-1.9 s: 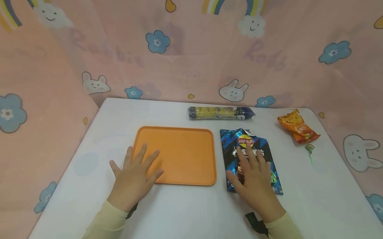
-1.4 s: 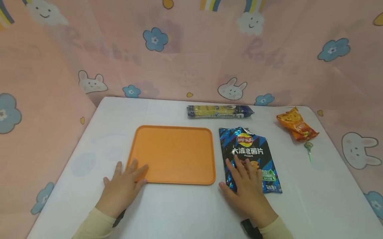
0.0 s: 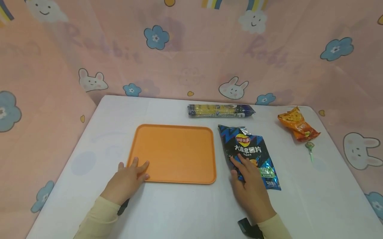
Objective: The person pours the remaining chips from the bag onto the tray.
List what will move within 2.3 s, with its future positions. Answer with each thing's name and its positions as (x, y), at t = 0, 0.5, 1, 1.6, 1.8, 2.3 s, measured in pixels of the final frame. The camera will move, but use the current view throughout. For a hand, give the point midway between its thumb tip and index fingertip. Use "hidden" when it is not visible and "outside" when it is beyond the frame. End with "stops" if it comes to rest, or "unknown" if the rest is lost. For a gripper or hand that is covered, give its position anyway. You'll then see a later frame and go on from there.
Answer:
blue and black Lay's chip bag: (249, 157) (258, 148) (266, 142) (236, 139) (219, 133) (187, 106)
right hand: (236, 163) (260, 156) (285, 154) (269, 142) (250, 132) (226, 105)

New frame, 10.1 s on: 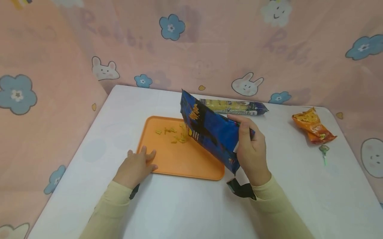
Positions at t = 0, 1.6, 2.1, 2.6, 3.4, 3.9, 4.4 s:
blue and black Lay's chip bag: (212, 131) hidden (228, 124) (230, 127) (207, 129) (190, 131) (202, 145)

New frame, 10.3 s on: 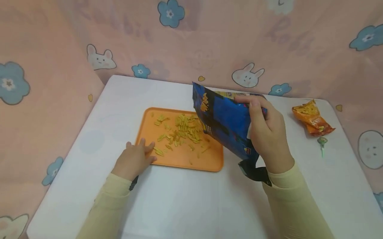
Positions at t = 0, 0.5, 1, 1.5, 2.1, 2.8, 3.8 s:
blue and black Lay's chip bag: (226, 121) (227, 120) (210, 128) (230, 128) (273, 130) (288, 131) (280, 149)
right hand: (247, 98) (259, 96) (244, 110) (267, 111) (319, 120) (305, 140) unknown

